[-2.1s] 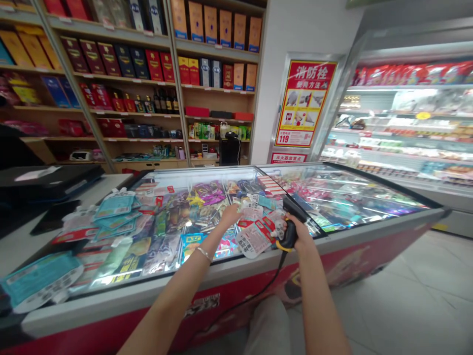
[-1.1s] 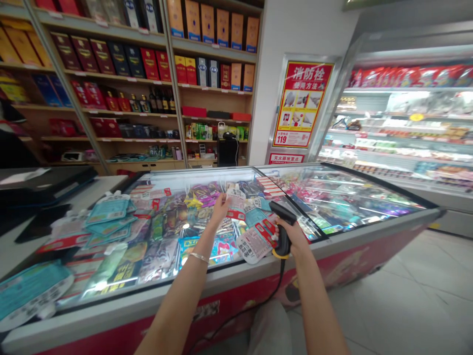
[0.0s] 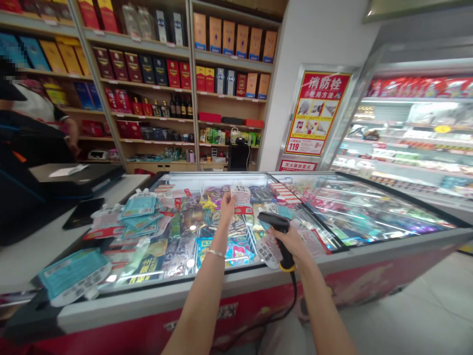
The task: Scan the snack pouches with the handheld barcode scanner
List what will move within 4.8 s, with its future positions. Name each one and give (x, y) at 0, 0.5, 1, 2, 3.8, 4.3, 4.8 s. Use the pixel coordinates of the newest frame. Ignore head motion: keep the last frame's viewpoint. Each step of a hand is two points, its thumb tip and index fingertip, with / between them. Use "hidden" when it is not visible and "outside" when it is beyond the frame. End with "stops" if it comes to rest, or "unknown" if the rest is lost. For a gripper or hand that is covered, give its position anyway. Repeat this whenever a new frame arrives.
black and yellow barcode scanner: (281, 240) (282, 241) (231, 229) (189, 230) (313, 237) (264, 237) (254, 237)
red and white snack pouch: (241, 201) (243, 201) (171, 196) (108, 214) (122, 215) stops
teal snack pouch: (272, 223) (272, 223) (272, 223) (272, 223) (259, 213) (212, 204) (210, 206)
left hand: (234, 195)/(234, 198) (236, 195)/(234, 199) (166, 189)/(164, 191) (132, 208)/(133, 204) (248, 198)/(247, 200) (200, 191)/(201, 196) (199, 192)/(199, 197)
right hand: (268, 230)/(272, 231) (269, 231)/(273, 231) (221, 220)/(223, 219) (181, 222)/(184, 223) (303, 226)/(305, 229) (253, 230)/(255, 230) (242, 233)/(247, 234)

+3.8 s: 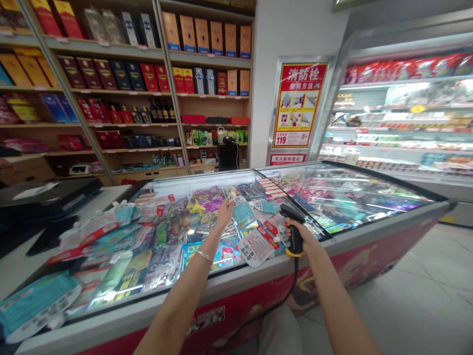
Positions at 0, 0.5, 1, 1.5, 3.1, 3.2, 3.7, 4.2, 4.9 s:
black and yellow barcode scanner: (294, 230) (243, 237) (233, 238) (212, 236) (230, 231) (251, 232) (293, 232) (279, 228) (254, 221)
teal snack pouch: (242, 212) (191, 209) (188, 212) (160, 214) (115, 222) stops
red and white snack pouch: (256, 246) (256, 246) (256, 246) (256, 246) (256, 246) (257, 246) (261, 246) (239, 211) (221, 202)
left hand: (230, 199)/(230, 200) (178, 198)/(180, 202) (177, 198)/(178, 204) (144, 203)/(148, 206) (149, 211)/(158, 200) (183, 209)/(190, 201) (259, 241)/(251, 230) (239, 217)/(238, 209) (223, 205)/(219, 198)
right hand: (285, 221)/(287, 222) (231, 231)/(235, 230) (221, 235)/(226, 236) (198, 229)/(204, 229) (221, 220)/(225, 221) (244, 220)/(247, 220) (287, 221)/(290, 225) (270, 216)/(272, 219) (244, 212)/(247, 212)

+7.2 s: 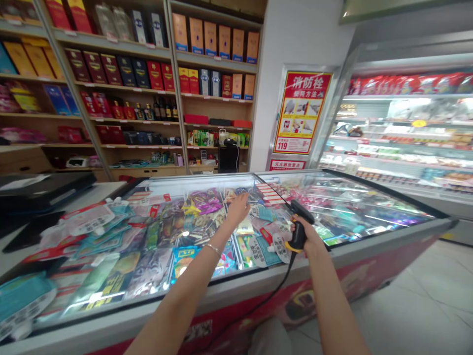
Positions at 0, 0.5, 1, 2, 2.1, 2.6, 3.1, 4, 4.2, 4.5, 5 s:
black and yellow barcode scanner: (299, 227) (301, 237) (299, 234) (220, 236) (218, 237) (214, 231) (174, 226) (185, 232) (224, 224) (273, 223) (304, 235)
teal snack pouch: (265, 213) (263, 212) (258, 211) (171, 216) (171, 216) (168, 213) (42, 202) (110, 213) stops
left hand: (249, 203)/(251, 195) (258, 218)/(250, 207) (253, 206)/(248, 206) (159, 197)/(165, 198) (160, 198)/(165, 198) (155, 196)/(158, 197) (55, 198)/(58, 196) (101, 211)/(101, 206) (126, 204)/(125, 199) (206, 202)/(207, 196) (252, 215)/(243, 217)
right hand: (291, 214)/(293, 218) (293, 223)/(295, 228) (291, 222)/(292, 227) (209, 238)/(213, 235) (208, 239)/(212, 234) (201, 232)/(208, 233) (165, 217)/(169, 218) (176, 223)/(179, 224) (215, 213)/(218, 214) (266, 211)/(268, 213) (298, 224)/(300, 227)

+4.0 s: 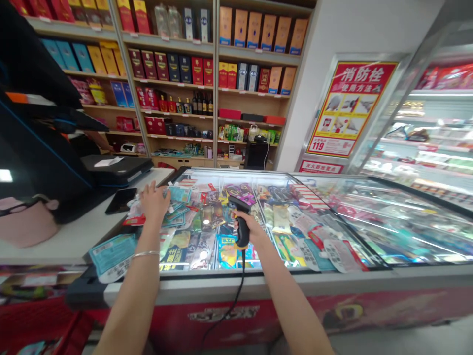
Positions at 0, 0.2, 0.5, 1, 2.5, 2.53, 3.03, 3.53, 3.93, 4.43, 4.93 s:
black and yellow barcode scanner: (242, 222) (280, 220) (333, 228) (364, 246) (289, 237) (290, 238) (284, 233) (232, 214) (215, 222) stops
red and white snack pouch: (305, 222) (305, 222) (305, 222) (305, 217) hidden hidden (238, 202) (202, 201) (173, 200) (181, 206) (191, 211)
left hand: (169, 192)/(168, 188) (188, 188)/(187, 184) (255, 196)/(256, 190) (296, 216)/(285, 215) unknown
right hand: (234, 212)/(235, 213) (272, 209)/(272, 209) (326, 214)/(325, 216) (358, 234)/(359, 237) (278, 230)/(281, 230) (278, 230)/(281, 231) (272, 225)/(274, 225) (226, 205)/(227, 205) (208, 212)/(210, 214) stops

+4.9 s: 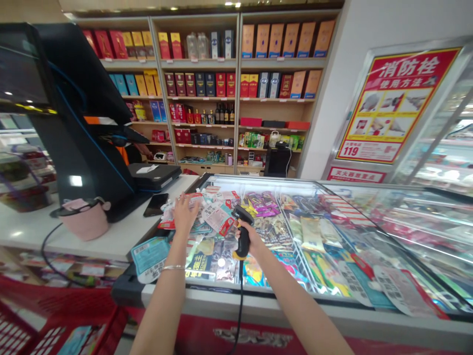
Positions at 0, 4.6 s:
black and yellow barcode scanner: (243, 233) (244, 245)
left hand: (199, 202)/(196, 195) (190, 212)/(179, 204)
right hand: (238, 220)/(238, 222) (237, 230)/(240, 233)

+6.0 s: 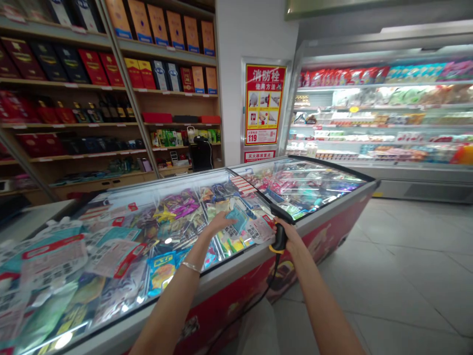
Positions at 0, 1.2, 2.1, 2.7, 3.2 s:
black and yellow barcode scanner: (280, 230) (218, 231) (137, 267) (179, 249) (271, 225)
teal snack pouch: hidden (140, 212) (33, 257) (58, 256) (58, 256)
right hand: (272, 216)/(275, 220) (207, 222)/(213, 222) (125, 255)/(130, 256) (170, 237)/(177, 236) (265, 213)/(268, 217)

